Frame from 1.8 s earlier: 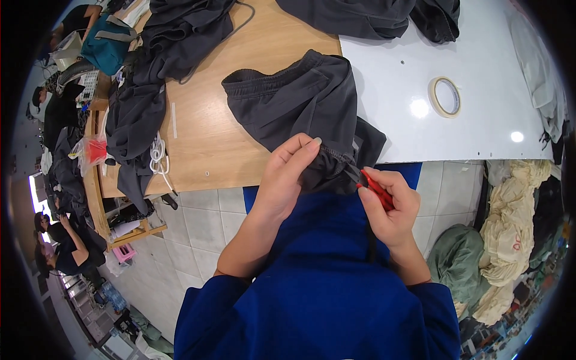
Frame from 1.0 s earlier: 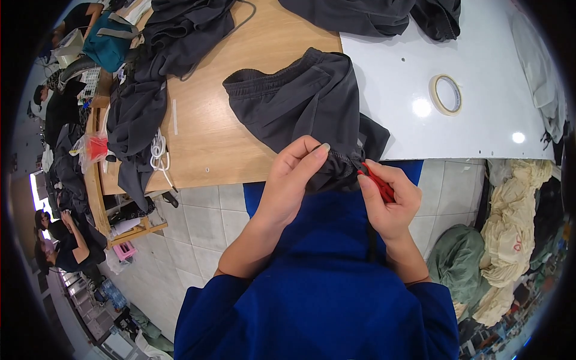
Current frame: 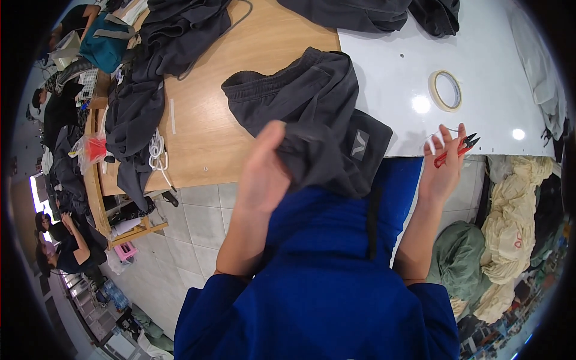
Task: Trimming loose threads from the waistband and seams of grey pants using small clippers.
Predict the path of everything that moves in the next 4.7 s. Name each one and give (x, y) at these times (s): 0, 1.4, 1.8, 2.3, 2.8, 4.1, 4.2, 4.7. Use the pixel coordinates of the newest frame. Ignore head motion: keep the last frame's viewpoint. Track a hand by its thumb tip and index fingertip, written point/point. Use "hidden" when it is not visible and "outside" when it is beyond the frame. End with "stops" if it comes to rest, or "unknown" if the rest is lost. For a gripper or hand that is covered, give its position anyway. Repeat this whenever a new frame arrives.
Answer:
red thread clippers: (456, 150) (425, 145) (406, 142) (377, 157) (379, 150) (394, 141) (374, 150) (359, 162)
grey shorts: (308, 115) (255, 95) (252, 96) (276, 104) (295, 121) (289, 111) stops
left hand: (264, 124)/(282, 121) (225, 142)/(217, 132) (307, 164)/(302, 145) (341, 171)/(340, 165) (310, 136)/(327, 145) (306, 145)/(315, 139) (309, 147)/(318, 139) (317, 156)/(326, 144)
right hand: (459, 139)/(449, 127) (420, 139)/(419, 121) (391, 137)/(386, 126) (357, 162)/(357, 148) (376, 164)/(364, 164) (399, 135)/(394, 113) (371, 158)/(372, 132) (351, 165)/(352, 144)

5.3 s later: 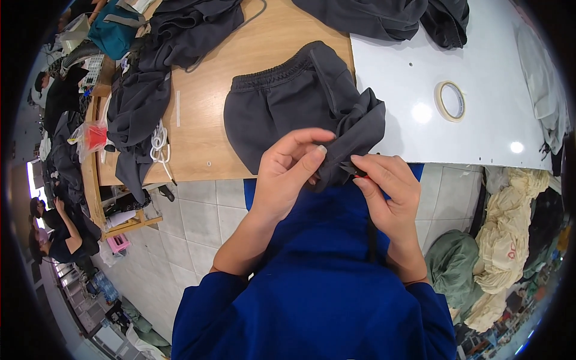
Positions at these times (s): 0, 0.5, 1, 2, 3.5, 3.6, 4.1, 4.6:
red thread clippers: (360, 173) (353, 176) (350, 176) (376, 181) (388, 185) (387, 186) (369, 216) (386, 179)
left hand: (321, 151)/(323, 130) (324, 154)/(312, 123) (328, 154)/(314, 122) (330, 153)/(322, 123) (313, 162)/(310, 152) (311, 156)/(310, 140) (314, 154)/(303, 118) (323, 166)/(283, 113)
right hand: (356, 178)/(358, 159) (357, 184)/(357, 164) (354, 185)/(355, 167) (360, 189)/(363, 161) (369, 171)/(379, 164) (368, 170)/(379, 162) (362, 192)/(360, 181) (374, 194)/(381, 154)

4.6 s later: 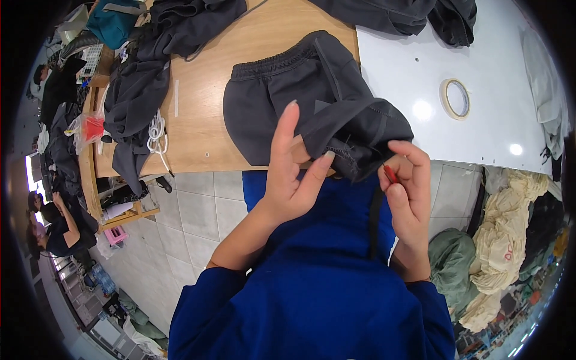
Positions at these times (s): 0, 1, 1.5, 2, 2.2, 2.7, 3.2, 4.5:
red thread clippers: (391, 175) (399, 180) (381, 173) (380, 175) (378, 176) (371, 171) (384, 173) (367, 177)
left hand: (327, 159)/(287, 103) (333, 154)/(325, 117) (330, 150)/(320, 114) (332, 154)/(324, 117) (329, 154)/(320, 117) (328, 156)/(318, 118) (324, 146)/(310, 110) (326, 146)/(309, 106)
right hand: (379, 191)/(386, 149) (365, 171)/(372, 154) (363, 179)/(370, 156) (363, 181)/(368, 154) (361, 181)/(366, 156) (362, 178)/(364, 158) (369, 179)/(376, 156) (358, 182)/(369, 165)

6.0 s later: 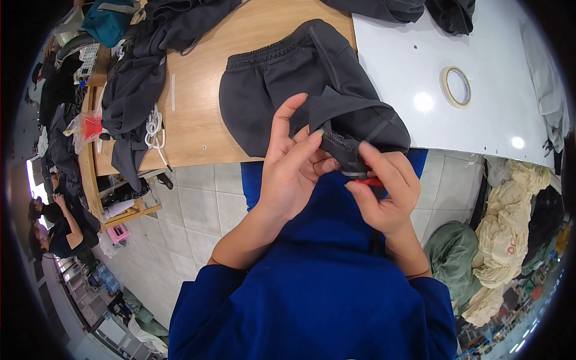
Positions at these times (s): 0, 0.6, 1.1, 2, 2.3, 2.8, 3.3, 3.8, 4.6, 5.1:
red thread clippers: (367, 179) (368, 183) (415, 155) (426, 144) (421, 148) (393, 36) (384, 149) (416, 128) (392, 110) (384, 130)
grey shorts: (310, 88) (307, 90) (308, 91) (297, 53) hidden outside stops
grey shorts: (376, 8) (376, 8) (376, 8) (376, 8) (376, 8) outside (332, 76) (312, 75) (313, 79) (314, 90)
left hand: (314, 133)/(303, 96) (334, 145)/(326, 106) (287, 128)/(277, 98) outside unknown
right hand: (343, 183)/(363, 144) (356, 167)/(359, 152) (393, 147)/(386, 143) (420, 128)/(415, 145) (419, 133)/(404, 140) (378, 34)/(379, 33) (376, 141)/(371, 131) (408, 115)/(397, 101) (365, 109)/(382, 68) (361, 135)/(383, 89)

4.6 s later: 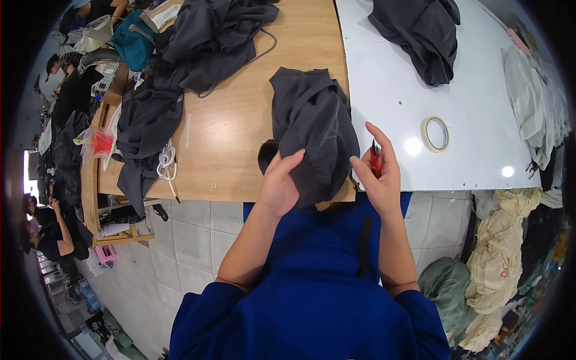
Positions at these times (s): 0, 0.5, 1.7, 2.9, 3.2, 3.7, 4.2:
red thread clippers: (376, 160) (369, 178) (369, 193) (357, 189) (376, 190) (360, 191) (388, 177)
grey shorts: (313, 135) (313, 145) (312, 148) (310, 147) (310, 148) (310, 147) (312, 139)
left hand: (300, 151)/(307, 130) (290, 160)/(321, 149) (321, 186)/(320, 158) (327, 187)/(328, 168) (310, 178)/(315, 153) (257, 144)/(300, 127) (313, 176)/(324, 167)
right hand: (354, 160)/(369, 126) (350, 182)/(369, 144) (359, 199)/(368, 177) (352, 196)/(358, 179) (360, 195)/(370, 174) (343, 196)/(353, 167) (362, 162)/(358, 164)

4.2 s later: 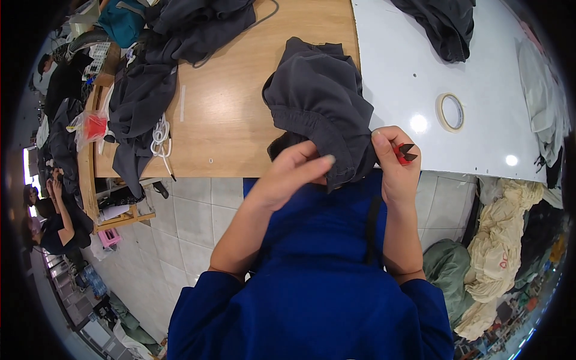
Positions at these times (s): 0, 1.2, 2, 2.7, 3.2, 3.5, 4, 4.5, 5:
red thread clippers: (404, 154) (379, 171) (378, 171) (380, 167) (379, 164) (398, 172) (346, 248) (382, 176) (381, 176)
left hand: (321, 149)/(333, 140) (335, 151)/(347, 138) (337, 153)/(347, 147) (344, 155)/(351, 150) (347, 156)/(353, 150) (342, 150)/(351, 157) (331, 147)/(347, 144) (341, 161)/(350, 143) (344, 162)/(352, 144)
right hand: (376, 136)/(371, 137) (370, 175)/(383, 155) (370, 177)/(381, 157) (372, 174)/(384, 152) (372, 172)/(384, 152) (370, 181)/(396, 148) (323, 235)/(333, 209) (372, 182)/(388, 159) (374, 184)/(388, 163)

